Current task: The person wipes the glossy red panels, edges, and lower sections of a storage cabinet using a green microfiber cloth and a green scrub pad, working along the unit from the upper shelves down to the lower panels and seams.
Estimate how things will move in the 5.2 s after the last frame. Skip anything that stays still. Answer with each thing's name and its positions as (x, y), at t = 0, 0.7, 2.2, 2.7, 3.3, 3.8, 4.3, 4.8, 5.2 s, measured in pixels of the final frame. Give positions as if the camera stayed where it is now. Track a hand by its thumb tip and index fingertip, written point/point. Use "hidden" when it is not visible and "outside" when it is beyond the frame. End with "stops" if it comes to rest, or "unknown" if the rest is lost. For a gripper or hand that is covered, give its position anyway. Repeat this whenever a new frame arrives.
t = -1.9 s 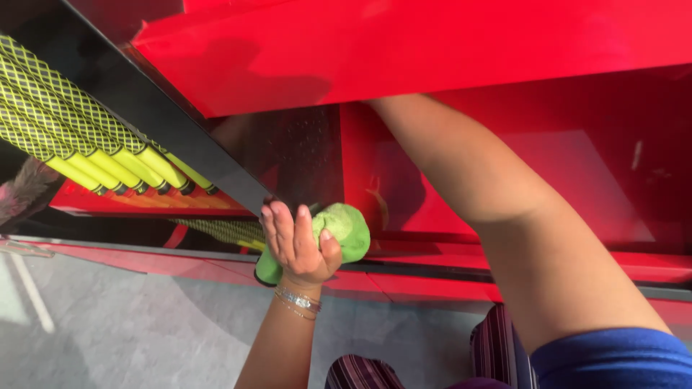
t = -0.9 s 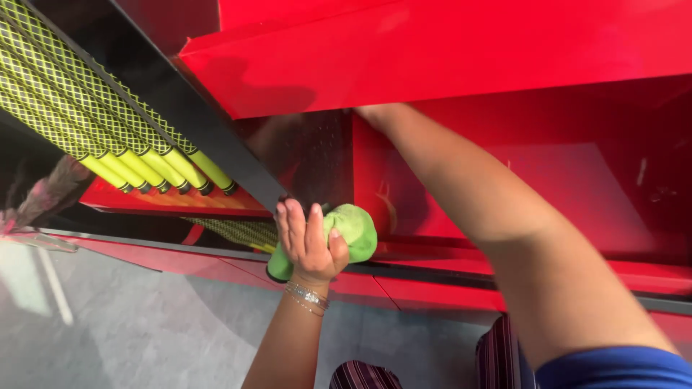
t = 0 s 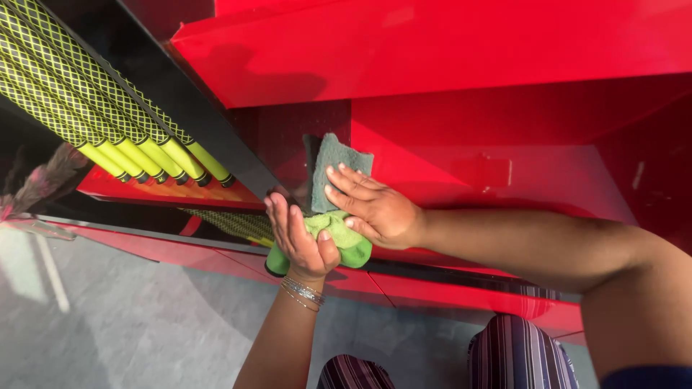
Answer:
green scrub pad: (337, 171) (325, 198) (311, 136) (333, 203) (341, 174) (354, 125) (349, 184) (352, 189) (350, 105)
green microfiber cloth: (333, 238) (332, 257) (344, 254) (343, 265) (339, 248) (360, 250) (344, 270) (326, 278) (369, 262)
left hand: (322, 232)/(292, 205) (321, 241)/(287, 216) (328, 241)/(298, 214) (329, 240)/(297, 213) (333, 233)/(304, 209) (343, 234)/(316, 210) (355, 252)/(322, 227) (347, 246)/(313, 231) (349, 249)/(325, 234)
right hand: (348, 221)/(326, 189) (340, 254)/(318, 214) (323, 193)/(311, 144) (343, 265)/(327, 220) (352, 238)/(339, 188) (354, 127)/(350, 94) (351, 235)/(351, 189) (354, 239)/(350, 197) (367, 115)/(374, 83)

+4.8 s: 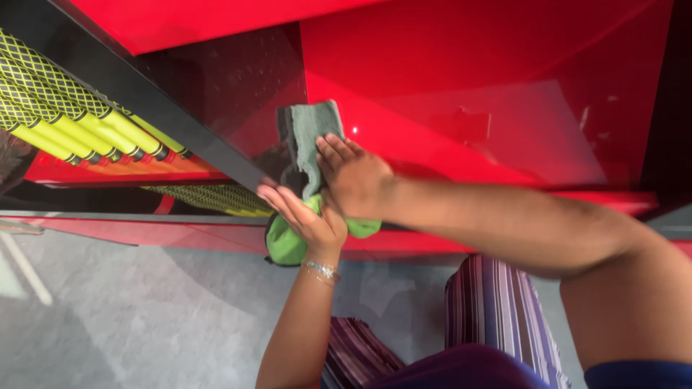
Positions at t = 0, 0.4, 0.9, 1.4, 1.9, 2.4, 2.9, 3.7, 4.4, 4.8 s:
green scrub pad: (315, 136) (302, 45) (421, 87) (340, 49) (549, 5) (453, 97) (502, 145) (402, 130) (397, 148) (294, 183)
green microfiber cloth: (297, 229) (340, 209) (344, 214) (357, 216) (359, 208) (359, 203) (361, 200) (363, 202) (424, 117) (398, 133)
left hand: (317, 197)/(278, 182) (320, 200)/(291, 185) (328, 200)/(306, 179) (341, 195)/(339, 168) (345, 185)/(343, 161) (344, 181)/(348, 158) (345, 178)/(349, 157) (346, 140)/(340, 115) (378, 130)/(370, 120) (268, 183)/(259, 183)
right hand: (323, 188)/(315, 147) (321, 54)/(326, 18) (426, 142)/(430, 79) (316, 109)/(311, 57) (535, 14)/outside (419, 134)/(421, 93) (445, 167)/(490, 133) (376, 198)/(370, 177) (449, 96)/(465, 50) (368, 154)/(397, 87)

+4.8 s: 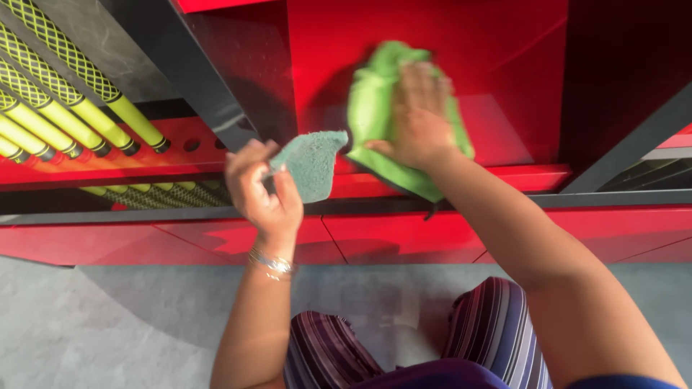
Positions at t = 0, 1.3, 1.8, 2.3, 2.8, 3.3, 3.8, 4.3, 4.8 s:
green scrub pad: (309, 164) (303, 134) (306, 134) (306, 129) (289, 140) (268, 139) (267, 179) (282, 182) (281, 209)
green microfiber cloth: (402, 124) (335, 78) (506, 93) (364, 146) (491, 147) (321, 173) (367, 75) (268, 123) (292, 134)
left hand: (280, 165)/(271, 164) (283, 135)/(274, 128) (285, 130)/(279, 128) (285, 130)/(279, 126) (267, 135)/(262, 128) (255, 157)/(249, 149) (241, 202)/(234, 196) (260, 198)/(254, 197) (251, 203)/(251, 203)
right hand: (371, 147)/(401, 79) (312, 51)/(312, 42) (492, 84)/(537, 54) (357, 179)/(364, 167) (492, 150)/(509, 157) (296, 202)/(301, 194) (369, 73)/(359, 52) (243, 85)/(231, 54) (272, 162)/(255, 147)

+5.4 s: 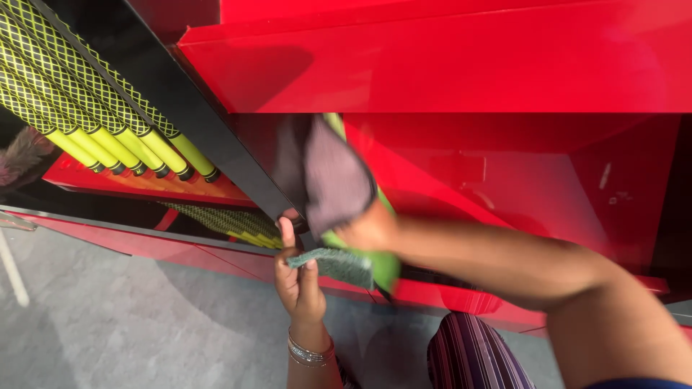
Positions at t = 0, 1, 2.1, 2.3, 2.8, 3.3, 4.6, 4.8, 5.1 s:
green scrub pad: (335, 265) (329, 259) (316, 279) (318, 277) (295, 299) (283, 300) (417, 311) (449, 317) (451, 311)
green microfiber cloth: (346, 194) (355, 159) (330, 179) (320, 177) (324, 217) (417, 270) (476, 275) (613, 312) (567, 301)
left hand: (309, 259)/(307, 251) (302, 260)/(301, 267) (292, 267)/(289, 265) (294, 272)/(289, 270) (275, 289)/(266, 278) (260, 292)/(253, 287) (392, 300)/(390, 291) (418, 305)/(418, 297) (430, 300)/(430, 292)
right hand: (321, 210)/(318, 204) (341, 160)/(339, 145) (322, 210)/(315, 184) (308, 197)/(304, 166) (289, 258)/(277, 222) (409, 295)/(371, 272) (455, 294)/(446, 272) (606, 321)/(589, 295) (540, 301)/(534, 286)

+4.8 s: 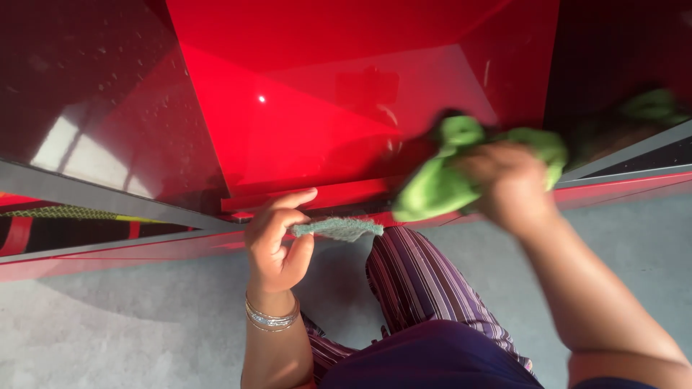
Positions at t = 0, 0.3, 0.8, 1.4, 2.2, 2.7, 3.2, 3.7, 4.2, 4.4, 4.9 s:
green scrub pad: (337, 228) (338, 222) (339, 213) (339, 224) (329, 208) (334, 208) (330, 205) (328, 205) (328, 208) (330, 209) (316, 210)
green microfiber cloth: (476, 171) (441, 175) (474, 170) (417, 173) (415, 62) (399, 139) (482, 114) (468, 79) (455, 61) (467, 70) (456, 163)
left hand: (304, 228)/(301, 220) (315, 219)/(311, 210) (312, 206)/(310, 201) (315, 211)/(314, 203) (310, 203)/(303, 196) (316, 201)/(308, 194) (311, 199)/(304, 194) (312, 198)/(305, 192) (308, 196)/(307, 188) (313, 197)/(309, 188) (297, 206)/(286, 203)
right hand: (473, 181)/(455, 163) (420, 184)/(412, 171) (464, 184)/(474, 162) (407, 201)/(392, 181) (368, 75)/outside (373, 180)/(370, 129) (445, 137)/(483, 95) (435, 76)/(486, 30) (405, 24)/outside (423, 61)/outside (411, 160)/(448, 160)

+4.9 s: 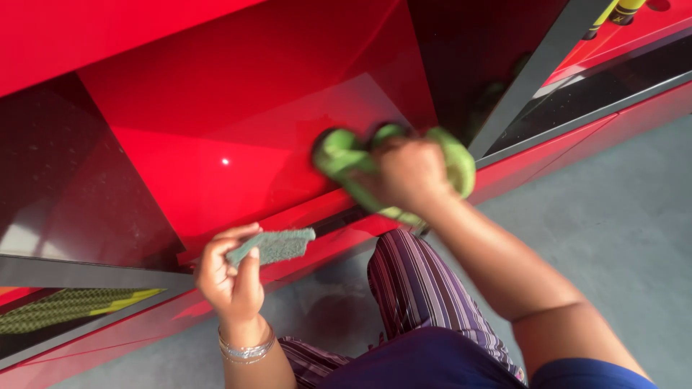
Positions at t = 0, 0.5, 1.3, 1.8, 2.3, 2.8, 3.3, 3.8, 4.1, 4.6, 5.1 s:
green scrub pad: (271, 245) (271, 268) outside (260, 371) (215, 371) (282, 288) (289, 278) (300, 278) (299, 276) (286, 278) (316, 282)
green microfiber cloth: (391, 171) (399, 186) (319, 268) (381, 245) (262, 267) (458, 173) (437, 185) (358, 226) (486, 157) (349, 224) (496, 121)
left hand: (252, 246)/(240, 245) (251, 274)/(234, 273) outside (223, 377)/(212, 367) (186, 375)/(173, 369) (260, 294)/(250, 295) (271, 284)/(257, 287) (280, 281)/(266, 281) (282, 280)/(267, 281) (269, 278)/(251, 282) (300, 287)/(286, 287)
right hand: (351, 178)/(385, 170) (403, 219)/(400, 189) (307, 292)/(285, 292) (349, 263)/(338, 249) (264, 298)/(249, 290) (441, 171)/(455, 171) (420, 192)/(430, 171) (371, 227)/(363, 214) (451, 148)/(457, 135) (376, 207)/(370, 192) (467, 124)/(473, 106)

